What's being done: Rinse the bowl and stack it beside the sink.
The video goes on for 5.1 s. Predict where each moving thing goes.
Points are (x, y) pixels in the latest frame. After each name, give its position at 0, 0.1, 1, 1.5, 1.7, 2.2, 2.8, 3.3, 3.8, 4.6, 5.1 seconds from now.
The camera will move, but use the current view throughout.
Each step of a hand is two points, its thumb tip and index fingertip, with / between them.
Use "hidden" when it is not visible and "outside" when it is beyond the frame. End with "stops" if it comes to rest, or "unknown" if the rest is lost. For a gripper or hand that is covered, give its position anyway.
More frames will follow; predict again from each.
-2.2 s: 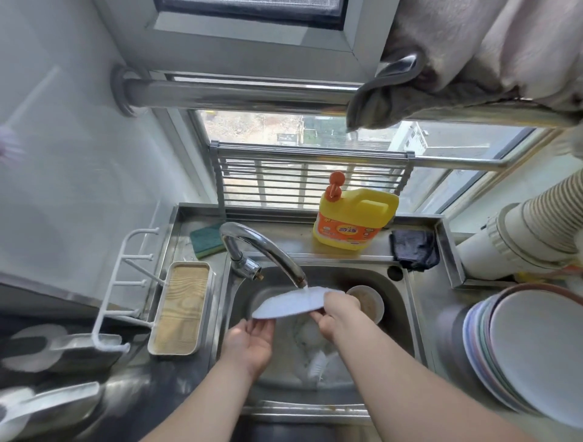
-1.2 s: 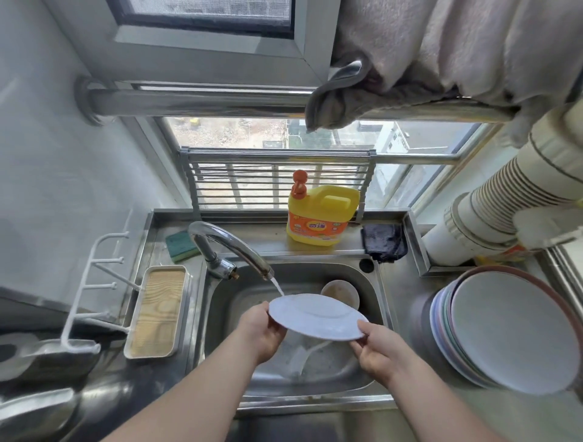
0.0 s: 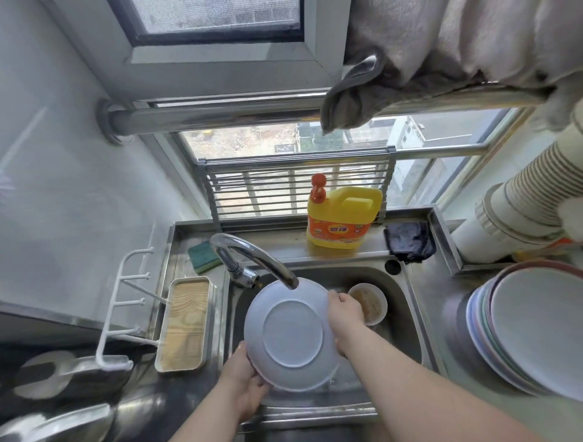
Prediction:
white plate: (292, 334) (304, 327) (322, 334) (302, 321) (298, 318) (318, 329) (300, 312) (302, 328) (367, 330) (427, 301) (560, 327)
left hand: (258, 343)/(267, 343) (260, 335)/(277, 337) (288, 338)/(295, 303) (247, 303)/(273, 306) (247, 306)/(273, 307) (274, 322)/(293, 319) (257, 285)/(272, 289) (258, 299)/(278, 304) (330, 354)/(338, 337) (378, 307)/(391, 308) (512, 326)/(504, 339)
right hand: (333, 293)/(324, 303) (341, 285)/(334, 299) (361, 342)/(355, 329) (351, 310)/(338, 313) (347, 300)/(337, 308) (362, 303)/(352, 309) (344, 306)/(334, 306) (348, 319)/(337, 321) (417, 315)/(420, 326) (505, 317)/(498, 325) outside

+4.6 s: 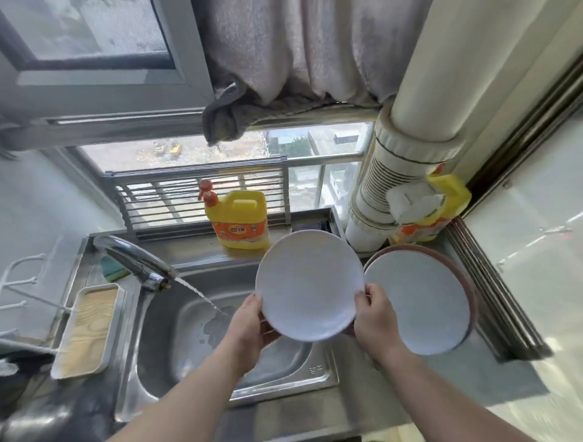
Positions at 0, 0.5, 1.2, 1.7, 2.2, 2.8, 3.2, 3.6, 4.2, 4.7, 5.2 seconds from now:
white plate: (310, 285) (418, 297) (403, 298) stops
small white bowl: (280, 295) (280, 295) (280, 295) (272, 298) (265, 300) (275, 331) (274, 314) (269, 334) (275, 322) (248, 326) (221, 301)
white dish brush: (257, 354) (257, 354) (257, 354) (257, 354) (257, 354) (257, 354) (257, 354) (260, 352) (245, 357) (205, 341) hidden
left hand: (261, 293)/(274, 293) (369, 298)/(365, 310) (263, 317)/(271, 313) (235, 340)/(241, 336) (258, 313)/(258, 295) (237, 364)/(245, 350) (216, 354)/(227, 343) (236, 360)/(247, 344) (214, 363)/(220, 362) (185, 364)/(184, 353) (193, 298)/(215, 304)
right hand: (359, 290)/(353, 297) (479, 290)/(473, 290) (296, 295)/(293, 285) (289, 302)/(294, 284) (282, 309)/(279, 297) (275, 344)/(272, 319) (266, 324)/(277, 303) (268, 330)/(279, 318) (275, 322)/(283, 312) (252, 316)/(261, 310) (236, 293)/(228, 288)

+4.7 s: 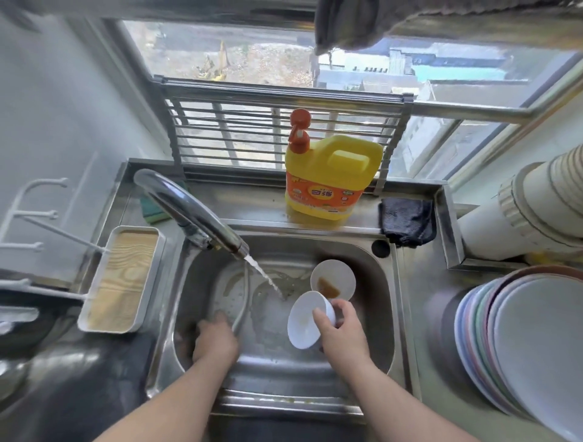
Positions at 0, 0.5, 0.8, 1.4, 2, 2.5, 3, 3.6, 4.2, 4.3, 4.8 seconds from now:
small white bowl: (310, 320) (281, 281) (275, 285) (286, 283) (276, 297) (260, 289) (287, 280) (272, 300) (277, 288) (278, 288) (278, 297)
white dish brush: (244, 308) hidden hidden hidden hidden hidden hidden hidden (231, 359) stops
left hand: (223, 335)/(222, 320) (248, 271)/(273, 283) (250, 284)/(259, 268) (268, 281)/(272, 286) (268, 296)/(281, 289) (219, 295)/(268, 295) (262, 279)/(278, 281) (246, 290)/(270, 292) (253, 265)/(278, 274) (253, 263)/(276, 273) (264, 288)/(272, 276)
right hand: (317, 309)/(326, 301) (302, 276)/(291, 267) (290, 270)/(288, 259) (311, 266)/(301, 272) (294, 272)/(284, 255) (270, 271)/(263, 280) (315, 284)/(300, 286) (298, 298)/(287, 293) (297, 292)/(300, 286) (297, 293)/(301, 283) (308, 296)/(305, 283)

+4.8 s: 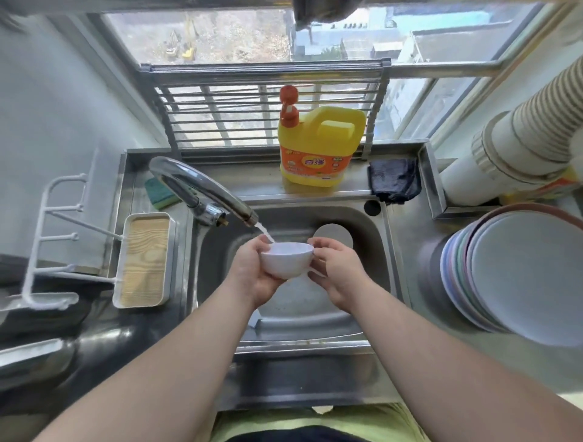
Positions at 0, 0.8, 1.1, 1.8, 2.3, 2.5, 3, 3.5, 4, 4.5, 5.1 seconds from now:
small white bowl: (286, 259) (275, 246) (290, 255) (280, 248) (275, 249) (278, 247) (321, 274) (357, 266) (518, 264) (409, 261) (450, 259)
small white bowl: (333, 237) (333, 237) (333, 237) (333, 237) (333, 237) (333, 237) (333, 237) (333, 237) (333, 237) (333, 246) (312, 278)
left hand: (273, 253)/(279, 241) (267, 255)/(269, 230) (267, 235)/(291, 244) (255, 239)/(273, 245) (260, 265)/(266, 233) (262, 246)/(265, 225) (263, 238)/(274, 241) (285, 284)/(285, 277) (331, 266)/(322, 259) (324, 265)/(326, 265) (300, 297)/(296, 270)
right hand: (312, 255)/(308, 244) (299, 239)/(287, 242) (316, 233)/(303, 231) (308, 234)/(293, 251) (290, 259)/(285, 247) (292, 258)/(285, 234) (333, 274)/(326, 259) (352, 294)/(359, 255) (566, 253)/(545, 245) (443, 251)/(437, 266) (487, 255)/(476, 264)

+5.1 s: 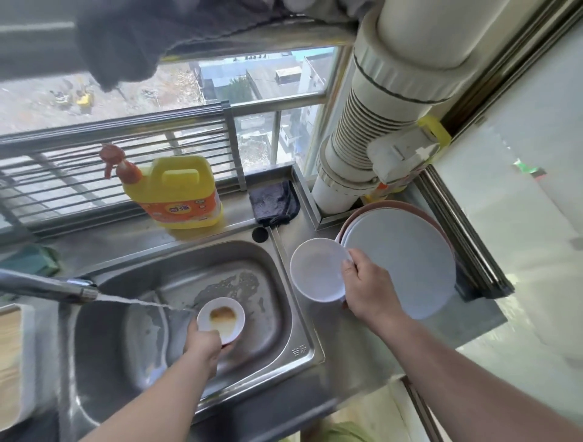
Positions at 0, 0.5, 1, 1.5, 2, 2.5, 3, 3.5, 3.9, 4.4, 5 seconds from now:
small white bowl: (321, 270) (388, 251) (393, 257) stops
small white bowl: (221, 320) (248, 292) (247, 306) (238, 325) (233, 316) (178, 320) (163, 308) (157, 308) (155, 324) (149, 303) (213, 321)
small orange bowl: hidden (249, 308) (239, 301) (228, 295) (217, 288) stops
left hand: (212, 345)/(205, 316) (226, 329)/(215, 308) (236, 324)/(221, 306) (220, 336)/(225, 332) (223, 334)/(206, 297) (157, 328)/(172, 322) (148, 323)/(164, 306) (139, 306)/(159, 310) (138, 352)/(158, 311) (115, 306)/(141, 307) (128, 313)/(150, 313)
right hand: (347, 259)/(342, 269) (415, 258)/(406, 251) (321, 274)/(317, 261) (259, 321)/(253, 306) (255, 310)/(256, 274) (197, 325)/(187, 317) (180, 314)/(179, 293) (191, 285)/(171, 307) (165, 296)/(149, 298) (171, 295)/(156, 291) (216, 333)/(216, 298)

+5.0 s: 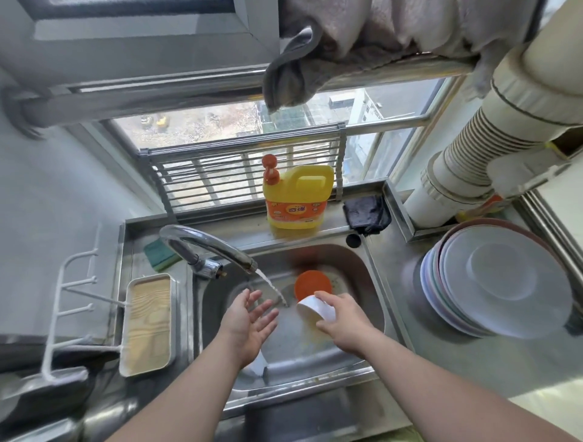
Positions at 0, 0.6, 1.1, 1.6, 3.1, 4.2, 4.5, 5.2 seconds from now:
small white bowl: (316, 311) (288, 293) (274, 303) (261, 302) (276, 286) (286, 291) (287, 283) (270, 286)
left hand: (250, 292)/(265, 296) (262, 294)/(262, 291) (261, 288)/(269, 292) (243, 301)/(279, 310) (252, 278)/(266, 277) (283, 278)/(272, 267) (274, 279)/(269, 268) (259, 291)/(255, 274)
right hand: (318, 322)/(317, 292) (305, 287)/(298, 276) (296, 276)/(281, 301) (264, 278)/(263, 295) (308, 292)/(304, 294) (297, 292)/(283, 274) (299, 292)/(291, 268) (290, 286)/(279, 281)

